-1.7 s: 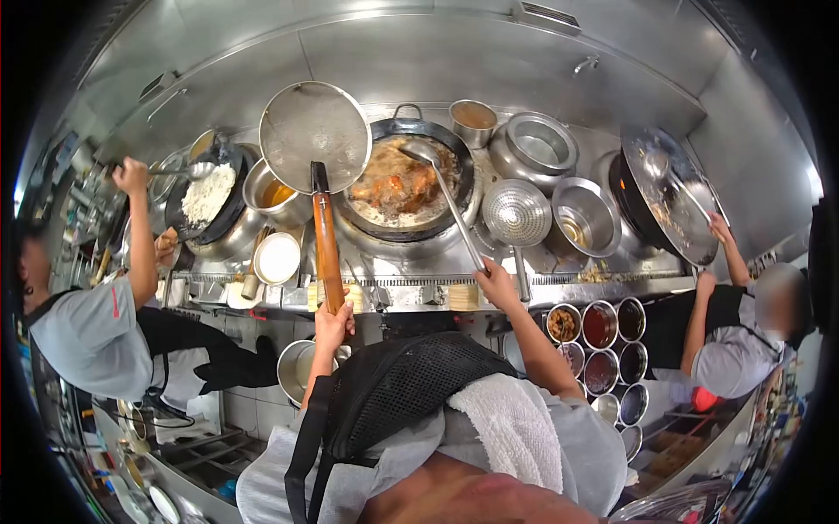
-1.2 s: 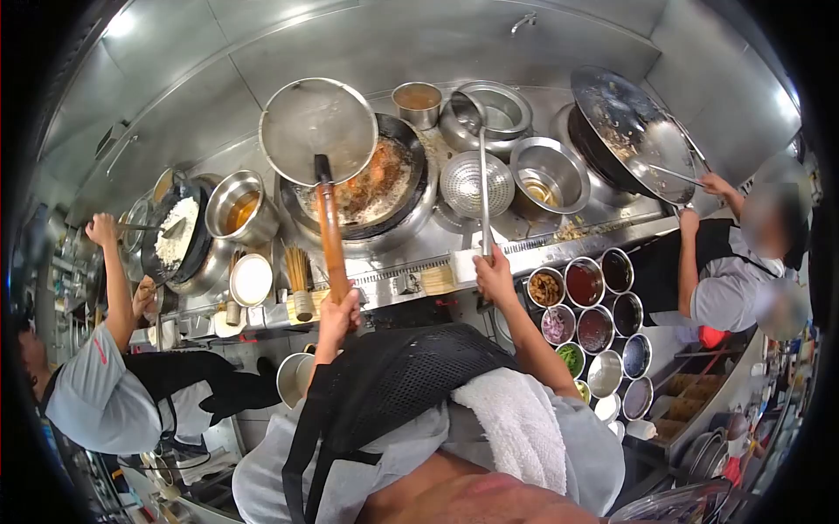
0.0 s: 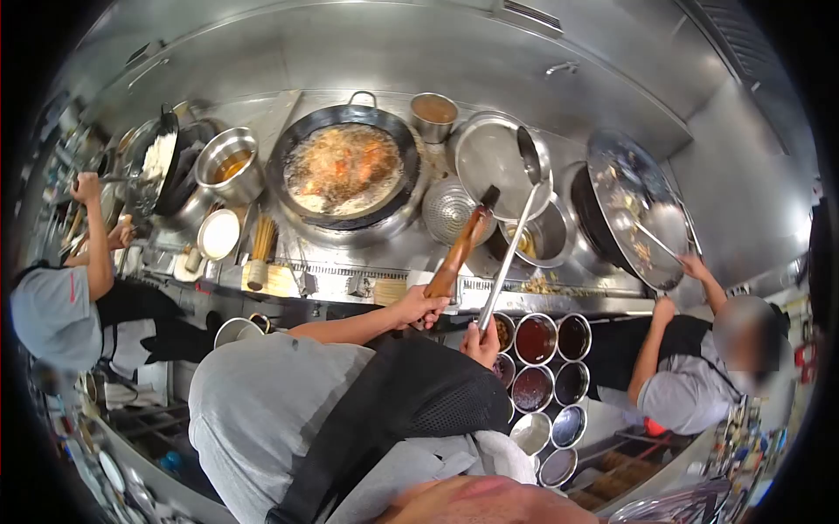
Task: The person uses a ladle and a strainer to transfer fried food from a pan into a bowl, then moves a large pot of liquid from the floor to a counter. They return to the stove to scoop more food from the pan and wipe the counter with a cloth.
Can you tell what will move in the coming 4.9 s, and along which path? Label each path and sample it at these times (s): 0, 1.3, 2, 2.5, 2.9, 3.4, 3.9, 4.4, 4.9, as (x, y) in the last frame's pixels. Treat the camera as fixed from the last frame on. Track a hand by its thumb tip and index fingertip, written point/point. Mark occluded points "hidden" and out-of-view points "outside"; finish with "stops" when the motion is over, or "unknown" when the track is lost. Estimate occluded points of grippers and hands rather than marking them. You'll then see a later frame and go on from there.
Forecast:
mesh strainer with wooden handle: (502, 168) (298, 183) stops
long steel ladle: (530, 153) (377, 264) (377, 326) stops
left hand: (446, 301)/(449, 296) (278, 407)/(276, 398) (248, 434)/(247, 431) (178, 386)/(180, 375) (178, 425)/(196, 411) (183, 450)/(205, 441) (175, 451)/(197, 447) (166, 434)/(186, 426) (176, 424)/(192, 416)
right hand: (470, 324)/(478, 310) (371, 317)/(376, 303) (291, 347)/(291, 344) (285, 360)/(285, 363) (318, 488)/(314, 479) (359, 486)/(360, 476) (395, 493)/(395, 488) (322, 452)/(334, 446) (320, 383)/(323, 378)

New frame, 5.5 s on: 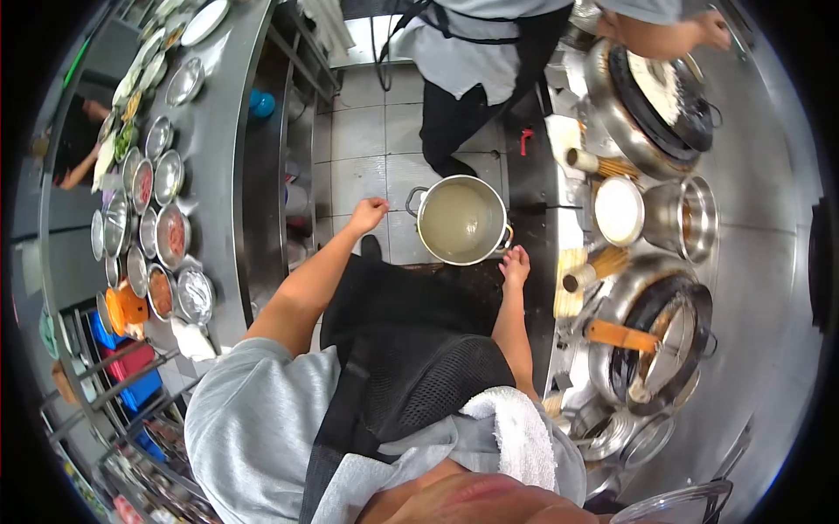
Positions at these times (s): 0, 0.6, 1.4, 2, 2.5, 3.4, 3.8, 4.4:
large steel stockpot: (461, 220) (462, 220) (225, 187) (169, 161) (162, 178) stops
left hand: (389, 208)/(391, 207) (412, 185)/(415, 191) (136, 201)/(149, 202) (123, 191)/(126, 194) (97, 259)/(89, 258) (380, 231)/(391, 227) (352, 210)/(361, 205) (336, 224)/(343, 217)
right hand: (515, 245)/(515, 244) (521, 224)/(505, 226) (320, 133)/(316, 134) (174, 102)/(195, 107) (377, 183)/(384, 183) (476, 250)/(479, 248) (453, 220)/(461, 210) (438, 214)/(444, 219)

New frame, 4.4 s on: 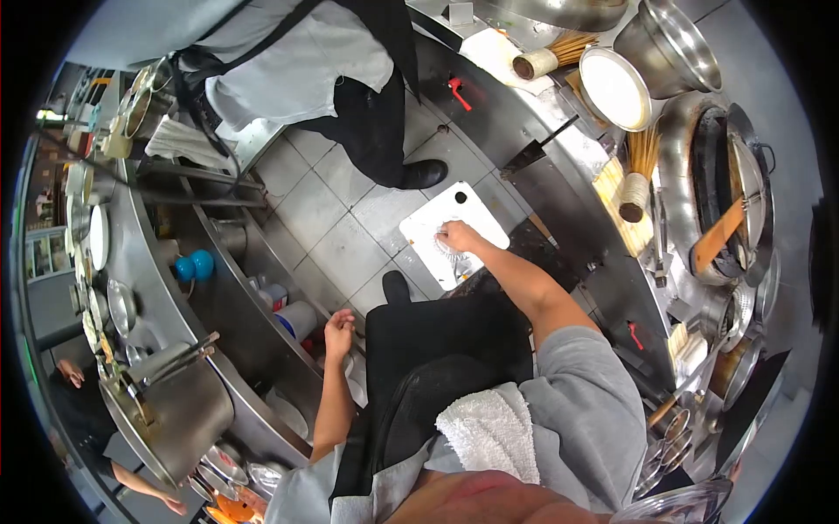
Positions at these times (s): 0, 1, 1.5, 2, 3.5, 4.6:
large steel stockpot: (168, 409) (168, 409) (168, 409) (155, 409) (468, 229) hidden
left hand: (348, 323)/(350, 310) (293, 426)/(289, 411) (161, 475)/(165, 461) (134, 454)/(135, 436) (404, 250)/(415, 250) unknown
right hand: (436, 235)/(445, 235) (379, 284)/(380, 274) (126, 378)/(126, 354) (112, 371)/(130, 362) (517, 167)/(512, 175) (193, 422)/(194, 405)

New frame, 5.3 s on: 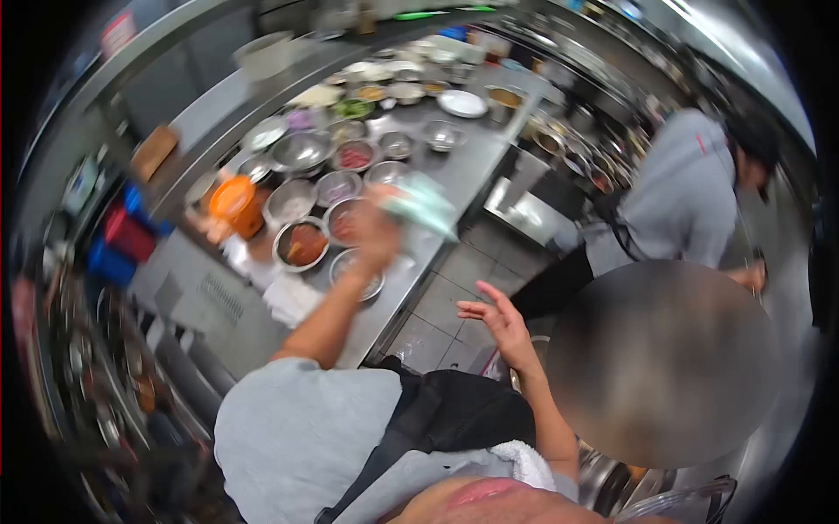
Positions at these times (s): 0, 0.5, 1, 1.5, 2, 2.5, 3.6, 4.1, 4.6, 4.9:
mesh strainer with wooden handle: (643, 491) (643, 491) (643, 491) (643, 493) (660, 483) (676, 455) (669, 468) (638, 492) stops
long steel ladle: hidden outside outside hidden outside (658, 513) outside outside stops
left hand: (425, 246)/(430, 235) (532, 287)/(546, 280) (533, 219)/(540, 199) (627, 462)/(643, 454) (633, 458)/(639, 451) (633, 450)/(633, 443) (623, 466)/(635, 455) (619, 462)/(639, 458) (692, 474)/(687, 487) (676, 491)/(665, 503)
right hand: (494, 314)/(476, 291) (478, 435)/(477, 437) outside outside outside outside outside outside outside/(634, 506) (649, 515)/(635, 496)

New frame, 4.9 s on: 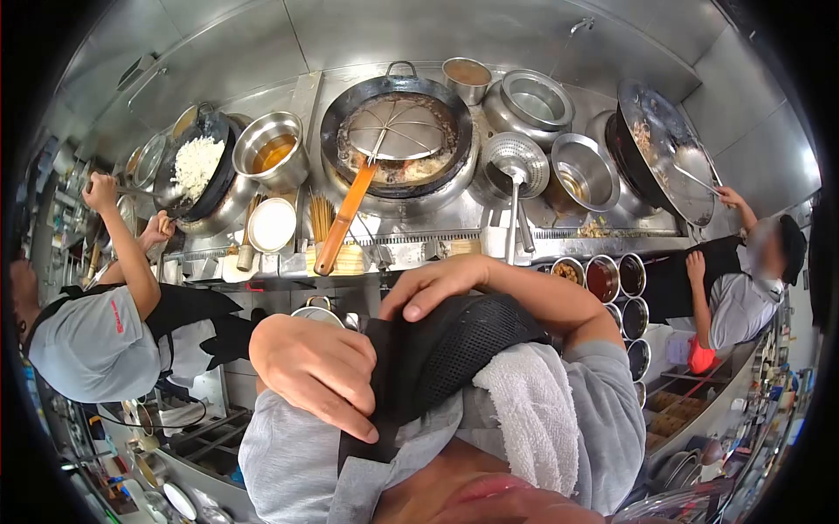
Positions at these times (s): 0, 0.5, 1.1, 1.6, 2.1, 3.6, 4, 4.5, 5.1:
left hand: (337, 426)/(368, 431) (353, 400)/(374, 396) (320, 443)/(352, 449) (318, 452)/(350, 465) (253, 508)/(266, 518) (387, 292)/(396, 278) (194, 210)/(201, 202) (415, 296)/(431, 270) (356, 334)/(370, 338)
right hand: (408, 320)/(384, 336) (458, 322)/(430, 327) (457, 296)/(418, 311) (522, 284)/(457, 296) (461, 326)/(402, 324) (513, 235)/(507, 226) (496, 206)/(482, 198) (500, 138)/(487, 135) (420, 284)/(392, 295)

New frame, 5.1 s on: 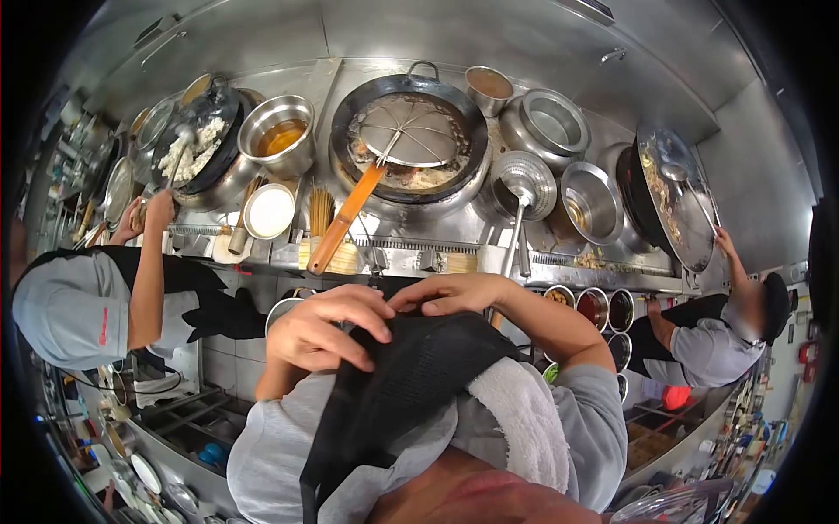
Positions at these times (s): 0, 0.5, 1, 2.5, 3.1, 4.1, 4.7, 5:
mesh strainer with wooden handle: (409, 132) (409, 132) (408, 133) (367, 110) (365, 111) (356, 112) (341, 105) (335, 96)
long steel ladle: (523, 193) (519, 193) (509, 192) (410, 91) (413, 99) (463, 143) (416, 88) (407, 99)
left hand: (351, 358)/(365, 363) (387, 336)/(407, 323) (341, 244)/(325, 218) (350, 227)/(350, 231) (352, 220)/(354, 224) (335, 234)/(335, 234) (318, 247)/(318, 241) (327, 239)/(325, 232)
right hand: (420, 311)/(388, 314) (489, 283)/(504, 285) (501, 279)/(504, 283) (470, 202)/(472, 204) (470, 203)/(472, 207) (528, 266)/(532, 249) (469, 224)/(471, 227) (466, 231)/(466, 222)

